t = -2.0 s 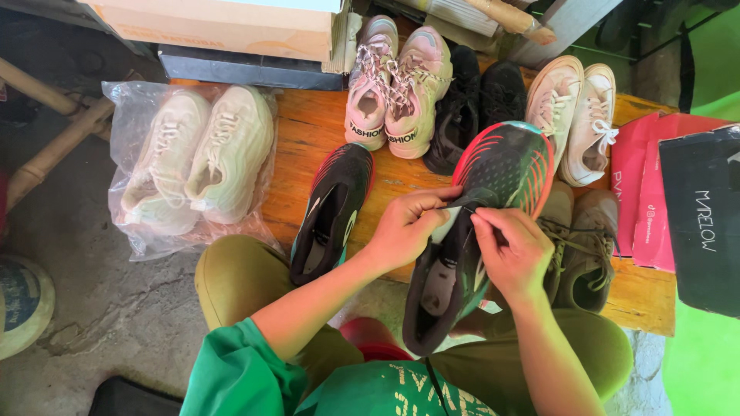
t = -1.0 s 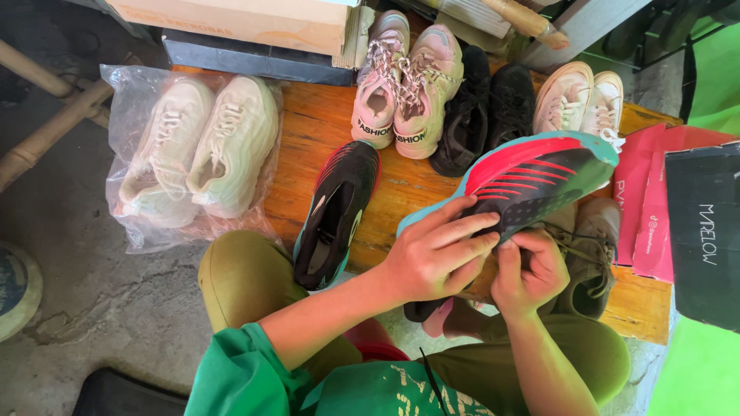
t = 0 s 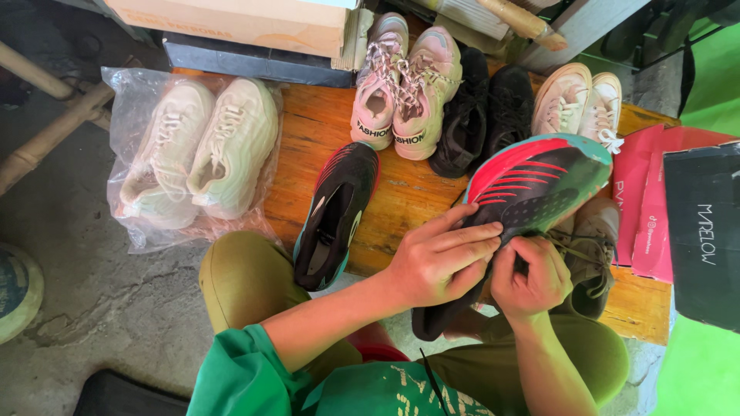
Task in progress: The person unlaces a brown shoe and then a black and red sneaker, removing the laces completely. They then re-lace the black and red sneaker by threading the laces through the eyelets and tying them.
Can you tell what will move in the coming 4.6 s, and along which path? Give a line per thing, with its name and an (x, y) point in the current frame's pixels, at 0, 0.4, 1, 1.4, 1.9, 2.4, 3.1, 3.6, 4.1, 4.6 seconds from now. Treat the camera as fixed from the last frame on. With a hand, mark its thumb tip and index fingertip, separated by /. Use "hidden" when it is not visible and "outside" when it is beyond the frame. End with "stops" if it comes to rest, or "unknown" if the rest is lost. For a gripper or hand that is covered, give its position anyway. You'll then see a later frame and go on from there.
black and red sneaker with teal sole: (509, 220) (509, 220) (477, 220) (470, 222) (457, 226) (414, 238) (396, 232) (404, 204) (411, 206) (405, 234)
black shoelace: (561, 246) (561, 243) (562, 241) (555, 240) (559, 239) (561, 223) (523, 226) (481, 221) (617, 189) (646, 211)
black and red sneaker without lace: (336, 215) (336, 215) (336, 215) (336, 215) (336, 215) (336, 217) (303, 198) (327, 213) stops
left hand: (483, 255)/(494, 239) (484, 251)/(487, 224) (479, 225)/(450, 155) (477, 218)/(447, 158) (466, 220)/(435, 165) (424, 209)/(393, 175) (409, 204)/(381, 168) (411, 181)/(382, 135) (414, 172)/(382, 135) (411, 196)/(385, 169)
right hand: (512, 239)/(515, 240) (504, 247)/(509, 246) (494, 237)/(494, 228) (486, 238)/(501, 214) (480, 227)/(481, 220) (719, 246)/(718, 249) (571, 241)/(591, 234) (485, 234)/(475, 240) (669, 215)/(662, 179) (720, 228)/(697, 200)

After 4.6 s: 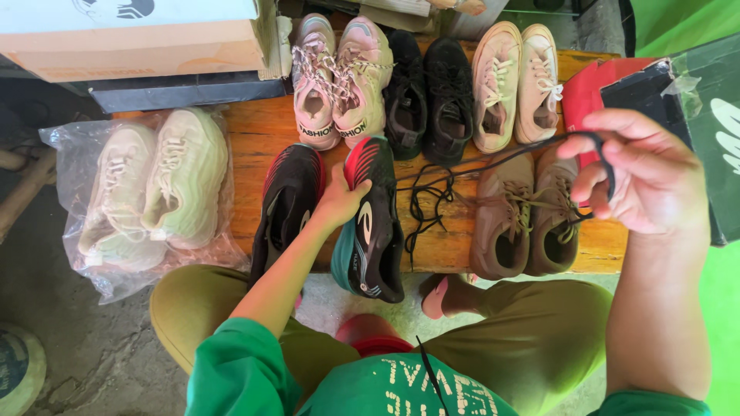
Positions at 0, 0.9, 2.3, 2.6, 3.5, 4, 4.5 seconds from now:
black and red sneaker with teal sole: (370, 220) (355, 218) stops
black shoelace: (555, 143) (514, 144) (510, 140) (461, 186) (532, 241) (553, 261) (559, 250)
left hand: (368, 182)/(341, 162) (375, 184)/(383, 177) (388, 196)/(384, 180) (452, 222)/(444, 167) (542, 246)/(538, 239) (558, 265)/(551, 270) (557, 255)/(561, 252)
right hand: (621, 144)/(592, 122) (659, 129)/(644, 112) (630, 90)/(595, 88) (493, 178)/(475, 171) (548, 260)/(555, 243) (568, 271)/(570, 259) (597, 264)/(602, 257)

